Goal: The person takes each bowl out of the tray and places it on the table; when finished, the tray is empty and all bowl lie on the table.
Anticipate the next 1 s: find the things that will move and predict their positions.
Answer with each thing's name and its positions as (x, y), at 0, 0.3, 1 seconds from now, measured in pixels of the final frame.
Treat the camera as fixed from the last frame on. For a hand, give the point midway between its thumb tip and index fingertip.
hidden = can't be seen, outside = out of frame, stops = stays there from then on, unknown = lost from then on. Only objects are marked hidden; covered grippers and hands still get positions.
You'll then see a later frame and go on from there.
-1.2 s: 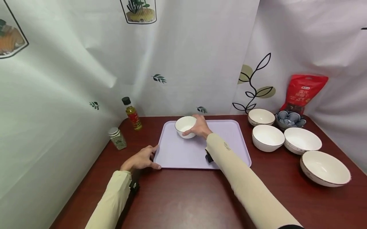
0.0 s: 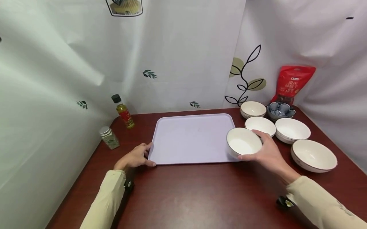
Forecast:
small white bowl with dark rim: (244, 143) (258, 150) (266, 154)
right hand: (244, 143) (259, 151) (269, 156)

